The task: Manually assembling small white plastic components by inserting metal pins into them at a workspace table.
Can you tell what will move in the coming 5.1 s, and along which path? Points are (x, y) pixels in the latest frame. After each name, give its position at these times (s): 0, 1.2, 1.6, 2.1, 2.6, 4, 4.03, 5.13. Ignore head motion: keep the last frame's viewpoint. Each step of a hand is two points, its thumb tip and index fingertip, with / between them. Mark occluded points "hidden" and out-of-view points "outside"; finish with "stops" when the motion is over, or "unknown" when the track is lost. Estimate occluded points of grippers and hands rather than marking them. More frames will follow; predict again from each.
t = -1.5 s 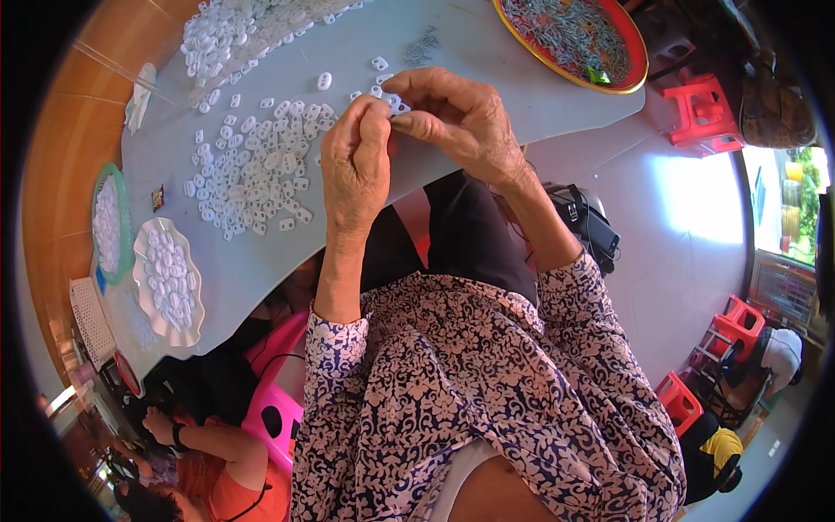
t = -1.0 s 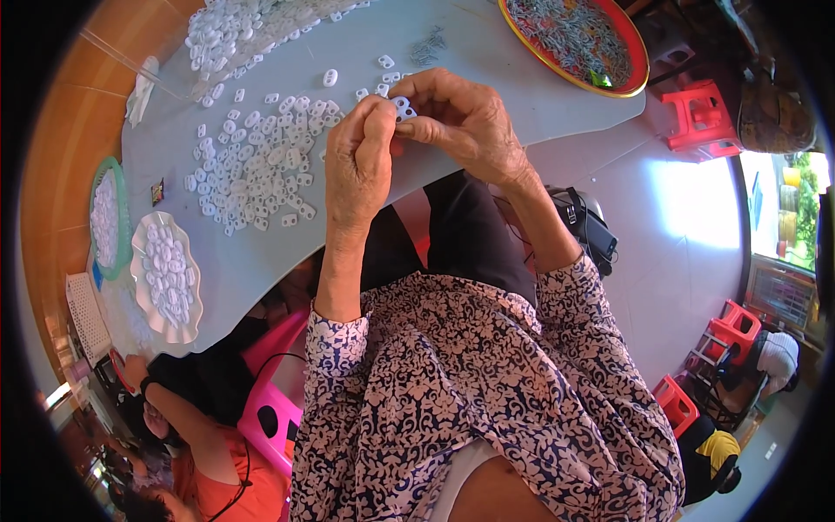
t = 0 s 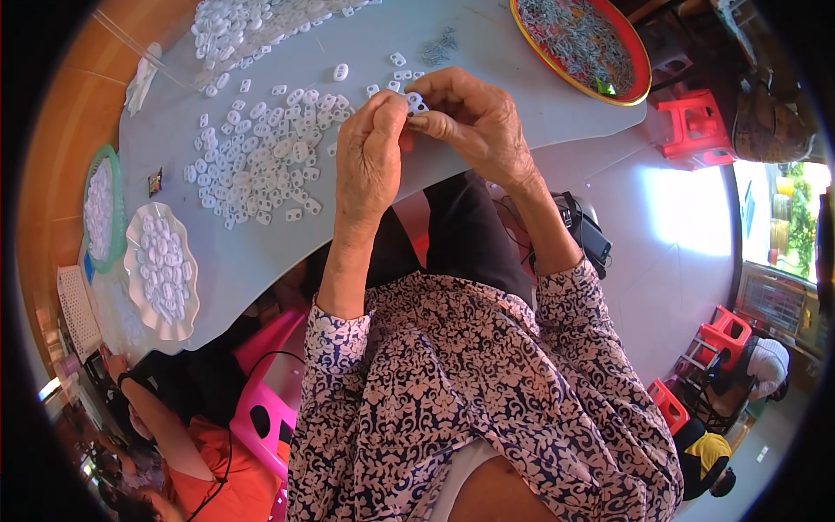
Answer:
left hand: (396, 96)/(400, 114) (403, 114)/(399, 121) (393, 112)/(395, 121) (387, 95)/(390, 121) (390, 93)/(393, 120) (398, 99)/(404, 111) (396, 97)/(403, 114) (388, 122)/(394, 135)
right hand: (413, 117)/(412, 97) (407, 132)/(414, 102) (405, 133)/(414, 107) (398, 125)/(411, 103) (397, 121)/(417, 104) (403, 117)/(417, 103) (403, 118)/(415, 103) (421, 104)/(417, 99)

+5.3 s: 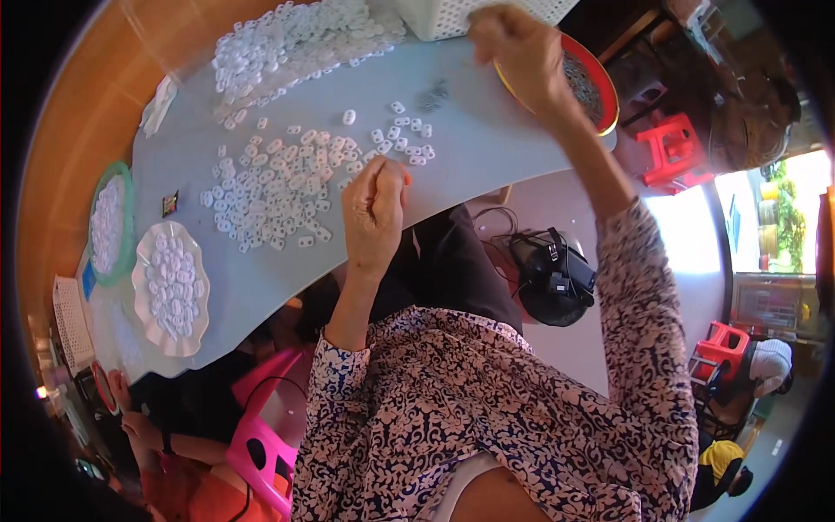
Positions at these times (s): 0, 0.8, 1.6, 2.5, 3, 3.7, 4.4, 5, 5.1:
small white two-hole plastic insert: hidden hidden hidden hidden hidden (419, 122) (409, 138) (420, 150) (422, 152)
left hand: (394, 163)/(404, 188) (415, 171)/(416, 184) (411, 167)/(411, 184) (408, 170)/(414, 191) (413, 172)/(413, 183) (410, 168)/(414, 187) (412, 148)/(412, 146) (415, 151)/(422, 157) (418, 152)/(424, 158)
right hand: (481, 27)/(473, 28) (360, 114)/(360, 104) (430, 89)/(425, 92) (432, 101)/(435, 101) (412, 104)/(407, 101) (427, 118)/(419, 108) (421, 138)/(417, 137) (431, 140)/(423, 143) (430, 143)/(424, 145)

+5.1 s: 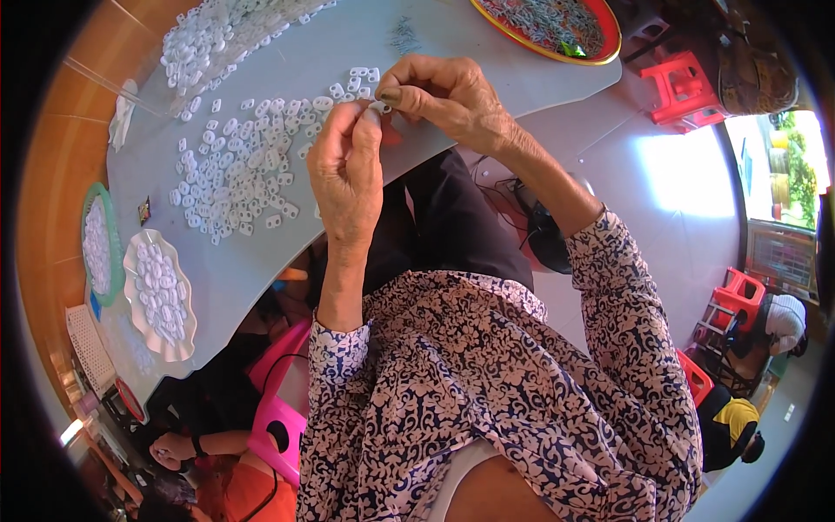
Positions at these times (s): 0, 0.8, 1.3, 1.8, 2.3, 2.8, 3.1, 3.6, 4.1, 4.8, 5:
small metal spring pins: hidden hidden hidden hidden hidden hidden hidden hidden (417, 69) (390, 99) (388, 100)
left hand: (372, 109)/(385, 114) (358, 110)/(374, 125) (370, 109)/(375, 111) (367, 112)/(377, 107) (378, 111)/(380, 108) (371, 112)/(379, 111) (373, 121)/(380, 118) (381, 125)/(390, 122) (380, 123)/(389, 119) (381, 115)/(388, 125) (382, 115)/(389, 125)
right hand: (386, 95)/(383, 99) (386, 120)/(374, 102) (388, 111)/(382, 102) (390, 108)/(382, 98) (398, 109)/(388, 98) (392, 107)/(387, 107) (440, 55)/(435, 47) (422, 68)/(425, 64) (429, 73)/(428, 66) (399, 87)/(387, 82) (399, 95)/(384, 72)

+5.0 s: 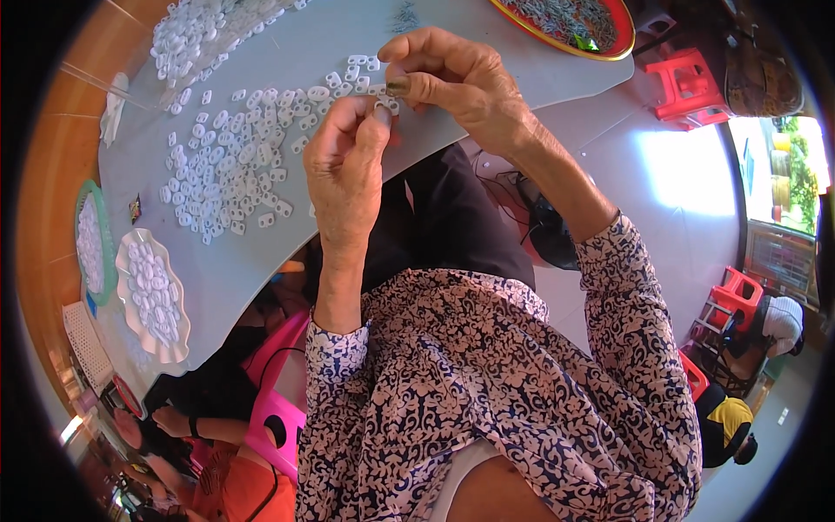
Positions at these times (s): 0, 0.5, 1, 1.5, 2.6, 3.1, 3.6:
left hand: (382, 107)/(389, 117) (385, 109)/(390, 121) (387, 111)/(389, 124) (395, 115)/(396, 118) (377, 108)/(383, 109) (284, 138)/(277, 131) (263, 144)/(258, 135)
right hand: (401, 85)/(385, 60) (401, 87)/(388, 62) (398, 91)/(386, 79) (387, 96)/(399, 97) (384, 94)/(390, 93) (395, 86)/(393, 88) (392, 93)/(394, 89)

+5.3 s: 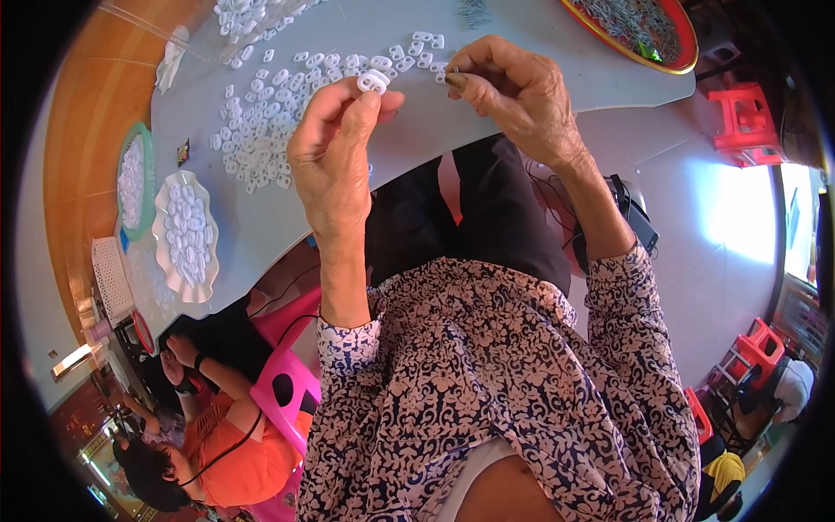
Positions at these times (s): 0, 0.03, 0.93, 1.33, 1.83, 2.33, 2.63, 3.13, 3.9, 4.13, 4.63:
white oval plastic shell: (373, 82) (375, 83) (443, 87) (433, 91) (428, 94) (437, 95) (443, 93) (446, 94) (442, 97) (438, 94) (428, 88)
left hand: (367, 92)/(374, 82) (370, 93)/(377, 82) (438, 90)/(451, 111) (426, 96)/(429, 117) (418, 98)/(429, 114) (438, 105)/(435, 106) (431, 102)/(440, 109) (435, 98)/(449, 105) (433, 94)/(433, 88) (430, 93)/(433, 83) (414, 92)/(417, 83)

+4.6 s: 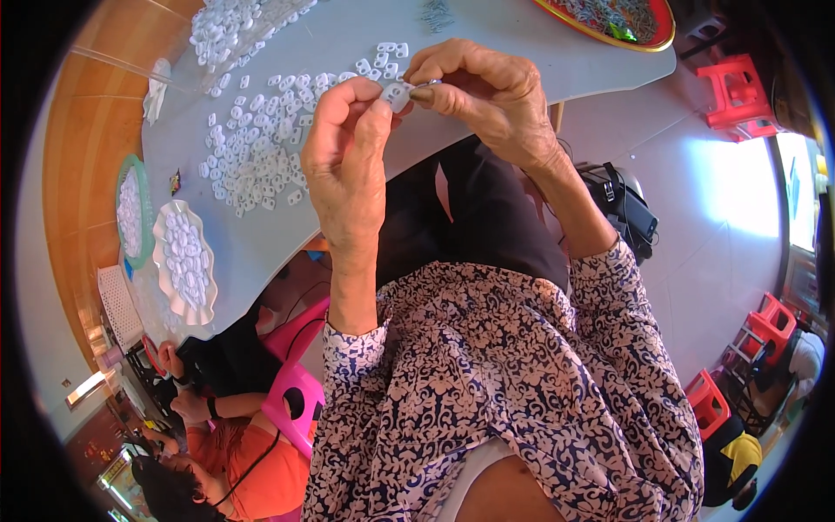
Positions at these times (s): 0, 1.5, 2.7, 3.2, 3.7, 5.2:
white oval plastic shell: (395, 95) (395, 99) outside hidden hidden hidden
small metal spring pins: (433, 81) (414, 76) hidden (396, 117) (398, 122) (418, 85)
right hand: (422, 90)/(418, 83) (410, 85)/(407, 79) (390, 112)/(381, 98) (401, 129)/(389, 112) (403, 135)/(387, 115) (414, 101)/(402, 87)

